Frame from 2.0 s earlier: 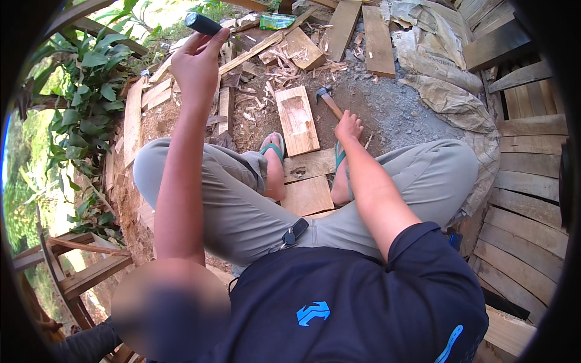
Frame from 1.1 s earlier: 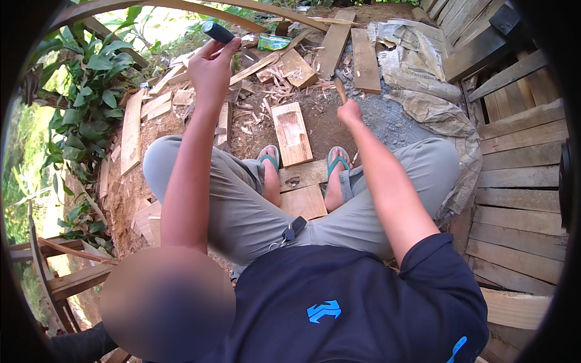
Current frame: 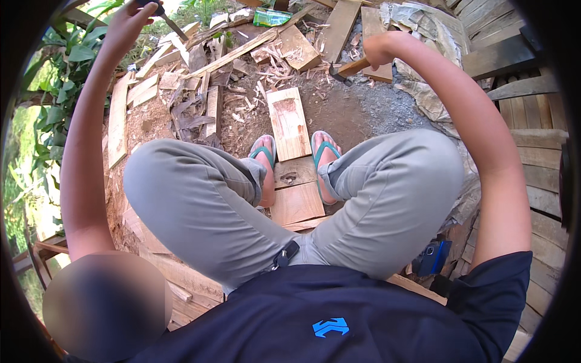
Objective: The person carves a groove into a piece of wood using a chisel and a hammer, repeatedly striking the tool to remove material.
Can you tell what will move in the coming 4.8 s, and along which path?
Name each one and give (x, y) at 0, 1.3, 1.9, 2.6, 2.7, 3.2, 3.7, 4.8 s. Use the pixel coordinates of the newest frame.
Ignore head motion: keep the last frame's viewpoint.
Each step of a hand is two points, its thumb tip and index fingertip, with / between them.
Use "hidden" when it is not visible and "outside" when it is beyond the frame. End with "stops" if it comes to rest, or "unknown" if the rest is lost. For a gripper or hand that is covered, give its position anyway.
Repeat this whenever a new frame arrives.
blue-handled chisel: (163, 15) (274, 105) (279, 101) (292, 100) (288, 101) (287, 101) (292, 99) (296, 100)
claw hammer with wooden handle: (358, 65) (333, 84) (337, 87) (333, 75) (327, 71) (300, 57) (298, 60) (298, 66)
left hand: (154, 6)/(157, 2) (278, 102)/(275, 101) (282, 94)/(277, 99) (296, 93)/(285, 97) (294, 93)/(284, 99) (293, 95)/(283, 100) (298, 93)/(289, 99) (302, 95)/(292, 98)
right hand: (376, 72)/(380, 63) (347, 91)/(354, 88) (351, 94)/(359, 91) (347, 84)/(355, 82) (341, 79)/(351, 81) (305, 61)/(299, 47) (311, 63)/(300, 53) (311, 64)/(304, 53)

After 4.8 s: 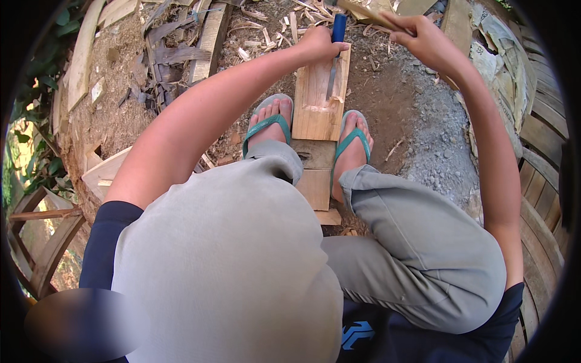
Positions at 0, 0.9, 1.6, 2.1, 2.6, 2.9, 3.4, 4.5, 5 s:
blue-handled chisel: (337, 52) (336, 51) (335, 54) (332, 55) (333, 56) (333, 68) (317, 54) (340, 54) (342, 54)
claw hammer with wooden handle: (370, 15) (397, 13) (381, 16) (373, 16) (381, 8) (395, 10) (401, 31) (406, 38) (376, 22)
left hand: (350, 49)/(332, 46) (346, 49)/(329, 47) (346, 50)/(331, 49) (344, 52)/(330, 52) (345, 54)/(331, 55) (341, 76)/(331, 70) (322, 54)/(314, 46) (346, 54)/(334, 46) (347, 56)/(340, 47)
right hand: (394, 25)/(388, 4) (403, 28)/(394, 14) (404, 27)/(393, 11) (400, 27)/(389, 17) (406, 35)/(395, 22) (415, 38)/(406, 17) (420, 58)/(416, 37) (427, 64)/(422, 45) (406, 37)/(396, 17)

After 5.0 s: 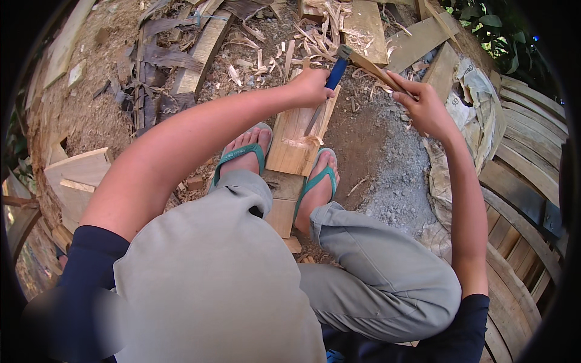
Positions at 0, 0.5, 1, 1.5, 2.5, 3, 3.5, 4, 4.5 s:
blue-handled chisel: (328, 91) (326, 91) (325, 91) (327, 94) (326, 96) (327, 99) (314, 96) (290, 123) (305, 133)
claw hammer with wooden handle: (372, 70) (373, 64) (380, 55) (376, 65) (384, 62) (387, 64) (392, 94) (400, 130) (397, 153)
left hand: (332, 94)/(327, 82) (331, 94)/(323, 83) (330, 94)/(324, 83) (330, 97)/(328, 86) (330, 99)/(324, 87) (332, 106)/(331, 91) (322, 98)/(316, 91) (292, 132)/(298, 115) (316, 139)/(306, 129)
right hand: (396, 91)/(392, 69) (392, 89)/(388, 67) (394, 90)/(389, 70) (396, 91)/(393, 69) (398, 91)/(395, 70) (402, 93)/(400, 72) (400, 123)/(401, 103) (400, 160)/(405, 138) (393, 155)/(395, 136)

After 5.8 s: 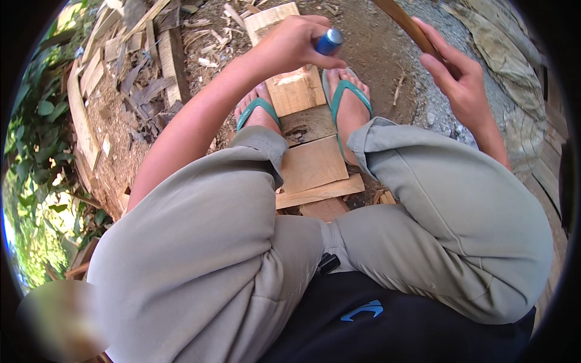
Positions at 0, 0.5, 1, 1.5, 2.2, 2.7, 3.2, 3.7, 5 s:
blue-handled chisel: (325, 45) (331, 54) (330, 54) (329, 68) (267, 44) (284, 98) (283, 95) (286, 96) (289, 114)
claw hammer with wooden handle: (407, 24) (385, 48) (429, 46) (413, 53) (413, 11) (379, 41) (383, 35) (377, 38) (364, 67)
left hand: (338, 63)/(327, 50) (344, 75)/(334, 58) (337, 79)/(331, 61) (325, 82)/(330, 69) (275, 49)/(272, 41) (290, 105)/(298, 98) (288, 99)/(298, 90) (291, 99)/(302, 91) (301, 105)/(310, 98)
right hand: (424, 60)/(415, 30) (432, 79)/(426, 50) (432, 79)/(427, 51) (427, 82)/(421, 52) (437, 53)/(433, 26) (418, 75)/(414, 45) (421, 73)/(415, 43) (417, 75)/(410, 46) (415, 100)/(412, 67)

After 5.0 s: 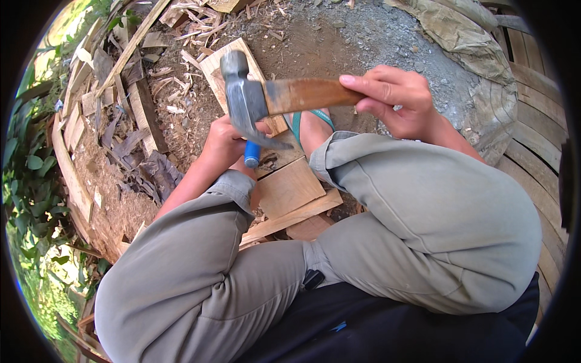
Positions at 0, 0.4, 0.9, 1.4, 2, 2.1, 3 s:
blue-handled chisel: (252, 149) (261, 138) (261, 136) (262, 129) (264, 127) (261, 122) (234, 89)
claw hammer with wooden handle: (300, 94) (315, 172) (295, 149) (297, 135) (319, 169) (301, 134) (332, 27)
left hand: (262, 138)/(268, 130) (263, 140)/(273, 128) (264, 133)/(271, 125) (260, 133)/(268, 119) (264, 128)/(270, 113) (267, 129)/(268, 112) (243, 95)/(244, 79)
right hand: (357, 110)/(342, 81) (360, 138)/(334, 152) (344, 129)/(314, 144) (349, 124)/(322, 132) (359, 127)/(336, 137) (351, 129)/(329, 132) (360, 48)/(347, 34)

